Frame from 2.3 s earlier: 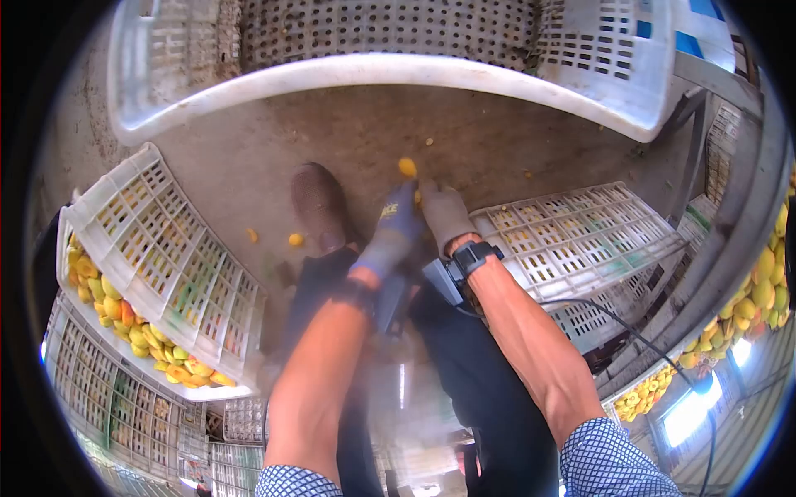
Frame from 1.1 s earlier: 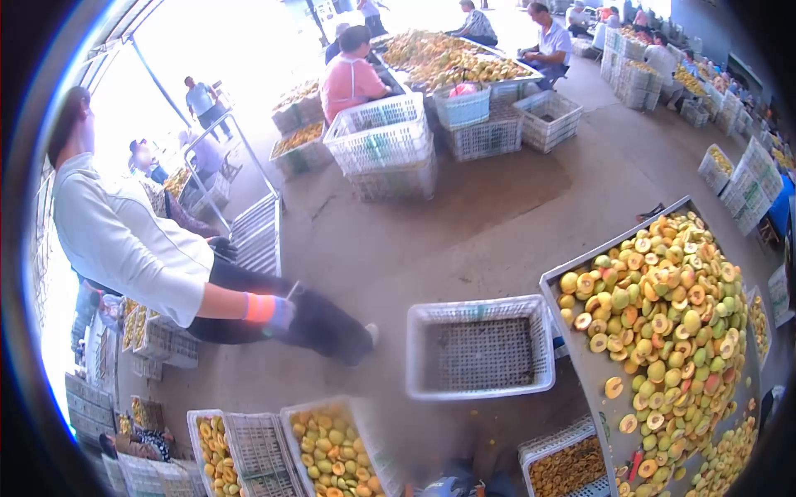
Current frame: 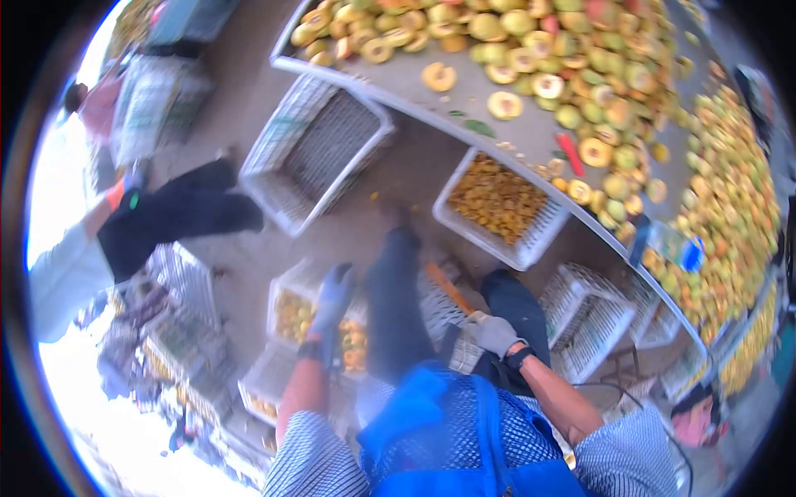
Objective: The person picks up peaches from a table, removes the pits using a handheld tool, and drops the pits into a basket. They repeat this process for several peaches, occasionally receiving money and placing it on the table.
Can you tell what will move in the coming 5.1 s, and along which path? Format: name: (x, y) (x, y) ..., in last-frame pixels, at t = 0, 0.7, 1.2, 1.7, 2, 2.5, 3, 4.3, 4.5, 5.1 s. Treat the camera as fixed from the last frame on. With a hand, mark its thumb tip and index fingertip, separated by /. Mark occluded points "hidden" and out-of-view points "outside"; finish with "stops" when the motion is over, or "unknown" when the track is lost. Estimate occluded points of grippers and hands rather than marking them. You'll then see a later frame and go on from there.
small folding stool: (445, 304) (438, 284) (455, 241) (465, 271) (473, 299) (473, 299) hidden hidden hidden hidden
red-handled pitting tool: (568, 152) (568, 152) (568, 152) (568, 152) (568, 152) (566, 144) (592, 149) (506, 218) (505, 210) (506, 204)
yellow-green peach half: (505, 106) (505, 106) (505, 106) (505, 106) (505, 106) (505, 106) (510, 112) (500, 200) (503, 202) (503, 189)
left hand: (353, 271)/(352, 265) (348, 180)/(332, 167) (337, 177)/(334, 175) (347, 172)/(341, 169) (359, 174)/(354, 171) (422, 140)/(417, 122) (511, 121)/(502, 94) (495, 191)/(506, 185) (497, 192)/(510, 189) (503, 183)/(506, 180)
right hand: (470, 333)/(473, 326) (451, 285)/(459, 284) (462, 255)/(467, 239) (471, 256)/(471, 243) (496, 251)/(499, 243) (567, 155)/(579, 150) (587, 157)/(602, 152) (500, 226)/(510, 223) (498, 219)/(509, 216) (499, 210)/(505, 200)

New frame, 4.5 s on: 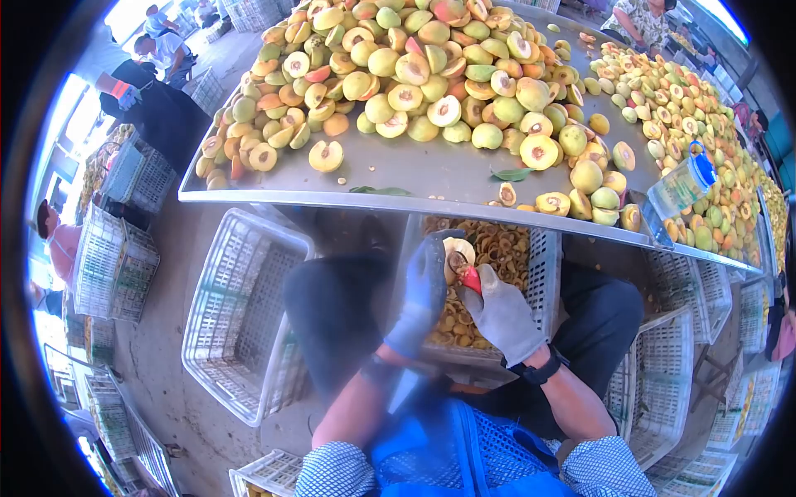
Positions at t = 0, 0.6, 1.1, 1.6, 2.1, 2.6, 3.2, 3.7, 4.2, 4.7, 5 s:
red-handled pitting tool: (469, 276) (473, 271) (468, 278) (462, 286) (459, 293) (458, 297) (481, 296) (494, 305) (472, 295) (462, 267) (446, 279)
yellow-green peach half: (456, 257) (467, 243) (465, 239) (459, 264) (459, 273) (460, 284) (446, 272) (387, 269) (333, 266) (287, 263) (287, 263)
yellow peach half: (326, 155) (326, 155) (326, 155) (326, 155) (326, 155) (326, 155) (326, 155) (326, 155) (341, 157) (421, 262) (411, 271)
left hand: (437, 238)/(457, 235) (445, 235)/(450, 234) (460, 236)/(450, 243) (453, 240)/(465, 247) (463, 246)/(472, 254) (470, 253)/(478, 265) (419, 235)/(455, 237) (344, 218)/(342, 211) (353, 157)/(329, 141) (425, 250)/(421, 248) (389, 255)/(398, 244)
right hand: (465, 292)/(479, 280) (462, 283)/(465, 269) (448, 293)/(448, 285) (453, 294)/(458, 288) (450, 300)/(448, 311) (458, 303)/(451, 327) (478, 305)/(473, 318) (490, 316)/(504, 308) (466, 310)/(473, 298) (440, 285)/(438, 281) (431, 296)/(434, 289)

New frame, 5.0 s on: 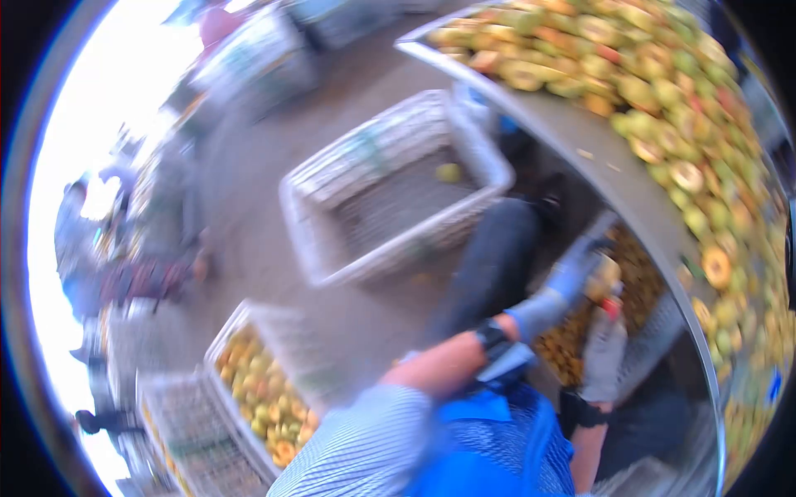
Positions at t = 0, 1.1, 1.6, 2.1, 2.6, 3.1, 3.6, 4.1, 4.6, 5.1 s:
red-handled pitting tool: (611, 304) (625, 311) (612, 324) (600, 321) (594, 324) (606, 327) (607, 327) (610, 323) (605, 328) (601, 325)
yellow peach half: (603, 278) (606, 308) (614, 300) (618, 302) (610, 308) (617, 301) (614, 297) (619, 296) (617, 296) (618, 309)
left hand: (599, 252)/(606, 249) (617, 278)/(617, 291) (618, 277)/(618, 284) (627, 282)/(623, 288) (624, 289)/(618, 291) (626, 304)/(631, 295) (628, 305)/(628, 298) (634, 305)/(631, 302) (632, 305)/(629, 299) (627, 294)/(626, 298)
right hand: (601, 310)/(600, 305) (612, 310)/(616, 303) (604, 328)/(610, 326) (591, 325)/(600, 324) (586, 327)/(590, 321) (601, 325)/(591, 321) (594, 327)/(582, 322) (606, 321)/(594, 315) (602, 324)/(594, 317) (593, 322)/(587, 316)

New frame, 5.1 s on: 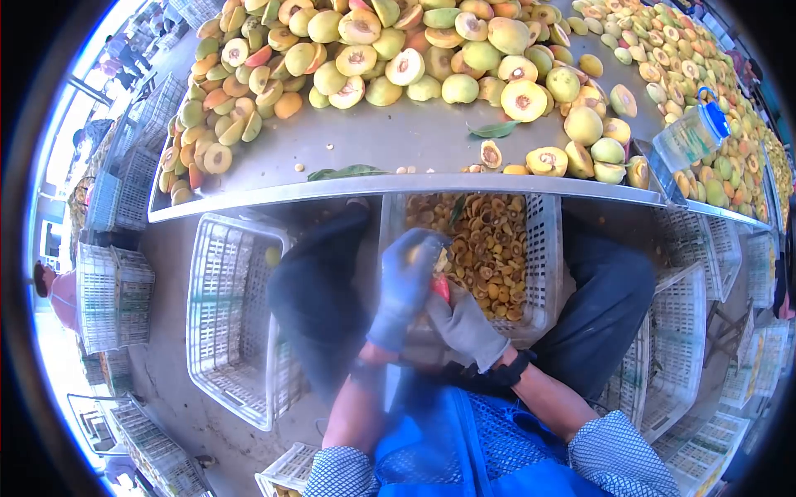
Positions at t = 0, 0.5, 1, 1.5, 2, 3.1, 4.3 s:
red-handled pitting tool: (440, 287) (438, 283) (443, 288) (443, 288) (442, 297) (441, 297) (465, 284)
yellow peach half: (439, 260) (436, 258) (428, 257) (445, 264) (448, 272) (452, 278) (378, 261)
left hand: (431, 242)/(440, 241) (432, 238)/(441, 238) (441, 244)/(446, 242) (445, 250)/(451, 246) (447, 250)/(459, 255) (448, 254)/(465, 262) (334, 234)/(377, 233)
right hand: (423, 297)/(421, 291) (427, 293)/(425, 284) (427, 294)/(424, 303) (430, 297)/(429, 321) (431, 300)/(435, 331) (442, 303)/(437, 336) (462, 292)/(460, 316)

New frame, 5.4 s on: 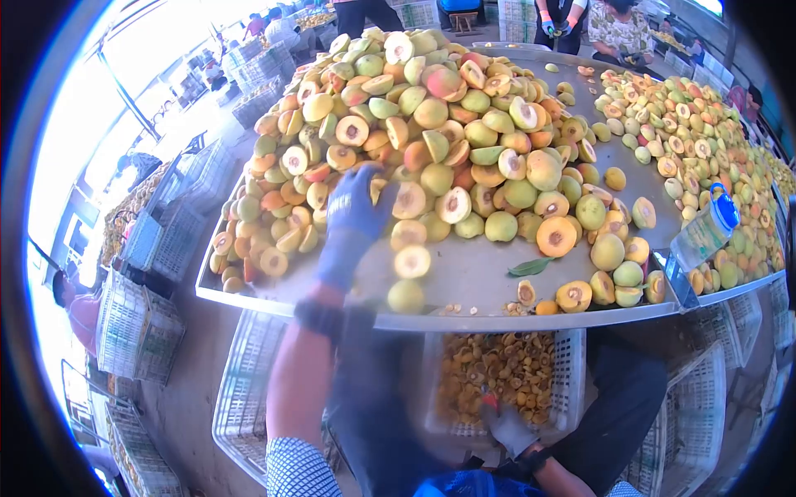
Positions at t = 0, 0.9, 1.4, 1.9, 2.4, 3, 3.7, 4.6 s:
red-handled pitting tool: (490, 400) (496, 397) (493, 403) (510, 391) (612, 366) (528, 402) (521, 400) (513, 399)
orange-yellow peach half: hidden hidden hidden hidden (552, 326) (512, 368) (506, 365) (500, 366)
left hand: (396, 186)/(382, 165) (554, 147)/(544, 121) (533, 231)/(528, 207) (570, 278)/(568, 230) (576, 367)/(583, 317) (512, 369)/(525, 357) (518, 365)/(522, 359) (510, 364)/(513, 360)
right hand: (483, 409)/(484, 418) (487, 405)/(484, 407) (484, 406)/(485, 397) (500, 401)/(497, 396) (606, 376)/(603, 358) (516, 413)/(525, 404) (511, 405)/(514, 395) (502, 403)/(503, 396)

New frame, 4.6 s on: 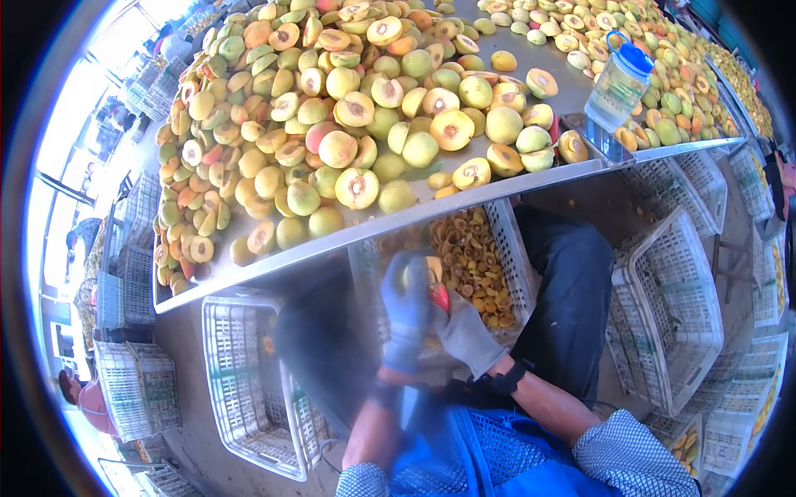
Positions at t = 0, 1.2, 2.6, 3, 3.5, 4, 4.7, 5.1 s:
red-handled pitting tool: (440, 298) (436, 305) (452, 312) (439, 288) (432, 283) (406, 291) (416, 303) (414, 295)
orange-yellow peach half: (429, 272) (435, 288) (403, 274) (223, 337) (256, 407) hidden hidden hidden
pale yellow peach half: (357, 188) (357, 188) (357, 188) (357, 188) (360, 190) (388, 268) (402, 276) (400, 271)
left hand: (418, 260)/(424, 256) (429, 274)/(434, 271) (343, 259)/(392, 249) (261, 267)/(243, 253) (365, 194)/(336, 176) (360, 263)/(356, 246) (385, 263)/(392, 258) (378, 258)/(391, 253)
right hand: (424, 305)/(432, 300) (426, 317)/(422, 323) (446, 317)/(447, 342) (436, 295)/(439, 316) (430, 290)/(428, 310) (402, 303)/(408, 294) (409, 311)/(412, 300) (407, 304)/(408, 294)

